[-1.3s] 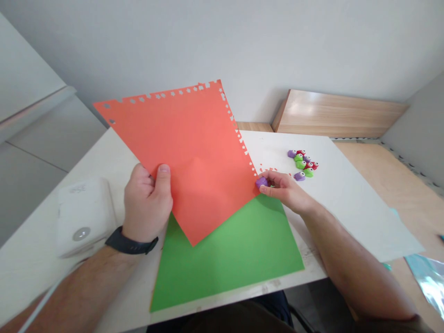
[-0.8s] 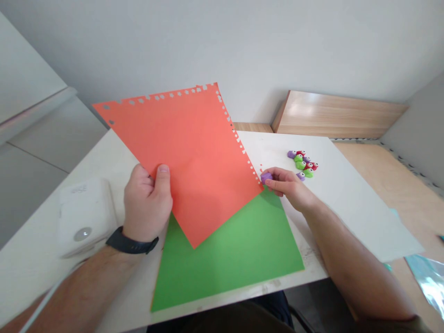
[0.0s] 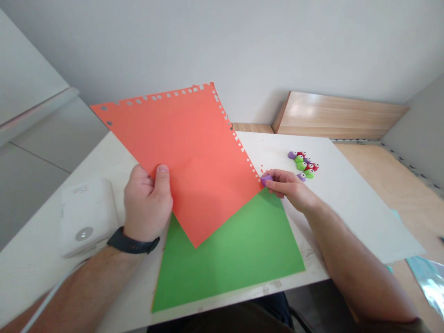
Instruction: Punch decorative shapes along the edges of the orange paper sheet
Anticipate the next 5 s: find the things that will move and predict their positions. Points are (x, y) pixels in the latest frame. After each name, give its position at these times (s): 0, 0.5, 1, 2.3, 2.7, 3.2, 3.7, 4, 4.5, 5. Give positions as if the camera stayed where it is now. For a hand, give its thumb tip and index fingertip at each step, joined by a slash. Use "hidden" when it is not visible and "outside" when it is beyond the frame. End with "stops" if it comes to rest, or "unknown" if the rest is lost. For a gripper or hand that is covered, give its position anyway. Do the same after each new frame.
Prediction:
right hand: (265, 182)/(262, 182) (264, 185)/(262, 184) (264, 186)/(262, 184) (263, 185)/(262, 185) (263, 185)/(261, 184) (263, 186)/(261, 184) (262, 189)/(260, 185) (261, 190)/(258, 186) stops

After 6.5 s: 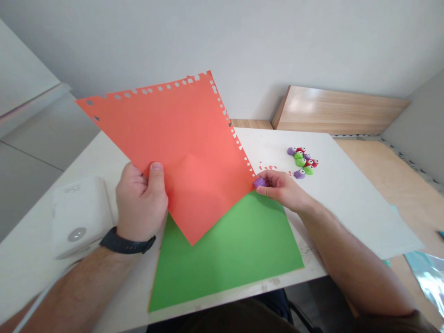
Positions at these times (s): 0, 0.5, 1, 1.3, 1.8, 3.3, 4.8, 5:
orange paper sheet: (179, 151) (178, 149) (179, 151) (179, 151) (181, 153) (191, 157) (236, 233) (221, 251)
purple craft punch: (259, 183) (259, 182) (263, 176) (265, 173) (265, 171) (260, 175) (292, 192) (275, 197)
left hand: (160, 165)/(157, 158) (160, 165)/(156, 157) (159, 165)/(155, 158) (160, 165)/(156, 158) (159, 165)/(156, 162) (162, 166)/(163, 158) (201, 191)/(196, 165) (208, 198)/(210, 176)
right hand: (255, 190)/(254, 185) (255, 188)/(255, 183) (261, 181)/(257, 177) (263, 177)/(261, 173) (264, 173)/(262, 172) (265, 178)/(258, 174) (312, 195)/(280, 191) (290, 207)/(266, 198)

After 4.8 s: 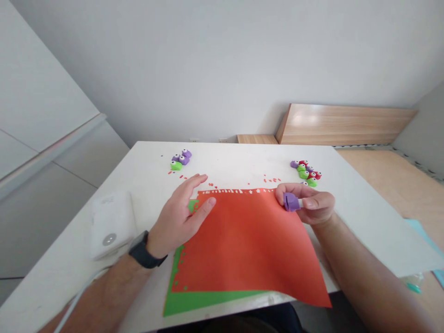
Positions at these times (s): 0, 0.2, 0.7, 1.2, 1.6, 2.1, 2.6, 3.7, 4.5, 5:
orange paper sheet: (243, 239) (230, 255) (220, 255) (222, 242) (218, 248) stops
purple craft punch: (291, 202) (277, 207) (265, 196) (271, 181) (264, 184) (265, 185) (262, 188) (261, 192) stops
left hand: (212, 202)/(208, 179) (218, 208)/(219, 188) (230, 201)/(231, 206) (231, 196)/(230, 200) (229, 199)/(229, 204) stops
right hand: (309, 204)/(281, 201) (290, 215)/(269, 207) (269, 203)/(261, 195) (272, 181)/(268, 180) (267, 183)/(262, 186) (267, 184)/(263, 186) (264, 187)/(261, 193) (259, 194)/(258, 195) (258, 198)/(260, 197) (257, 198)/(260, 197)

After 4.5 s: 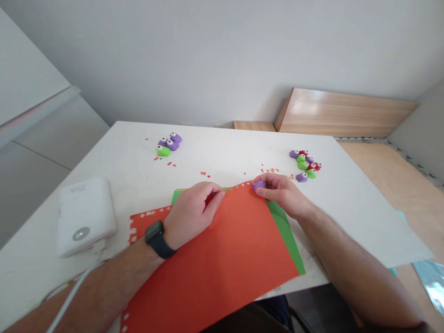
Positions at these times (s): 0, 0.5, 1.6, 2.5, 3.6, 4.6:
orange paper sheet: (209, 246) (209, 247) (207, 243) (206, 243) (203, 245) (201, 260)
purple craft punch: (258, 186) (258, 186) (262, 181) (262, 182) (295, 163) hidden
right hand: (255, 190)/(257, 189) (254, 190)/(257, 189) (262, 183)/(258, 182) (262, 184)/(258, 183) (291, 165)/(299, 155) (208, 153)/(211, 146)

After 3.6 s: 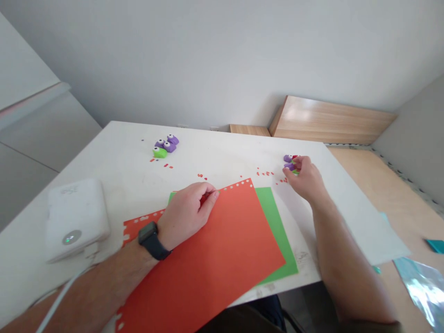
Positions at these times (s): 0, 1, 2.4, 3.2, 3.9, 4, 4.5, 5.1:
orange paper sheet: (201, 246) (198, 262) (199, 256) (200, 244) stops
purple craft punch: (170, 147) (170, 147) (258, 168) (256, 177) (254, 180) (254, 180) (254, 183) (252, 186)
right hand: (285, 169)/(292, 160) (207, 155)/(210, 149) (259, 167)/(254, 162) (260, 176)/(254, 172) (257, 180)/(252, 177) (257, 180)/(252, 179) (255, 185)/(251, 183) (252, 188)/(248, 188)

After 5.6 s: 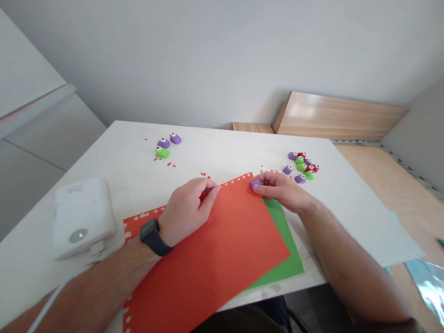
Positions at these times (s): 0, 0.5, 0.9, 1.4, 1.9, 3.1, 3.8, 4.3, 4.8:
purple craft punch: (256, 185) (256, 183) (256, 183) (256, 184) (256, 185) (260, 178) (265, 171) (283, 159) (272, 166)
right hand: (254, 189)/(252, 188) (255, 186)/(252, 185) (255, 186)/(252, 186) (256, 187)/(252, 186) (254, 189)/(252, 187) (260, 180)/(257, 178) (264, 173)/(261, 171) (278, 165)/(283, 153) (271, 173)/(270, 163)

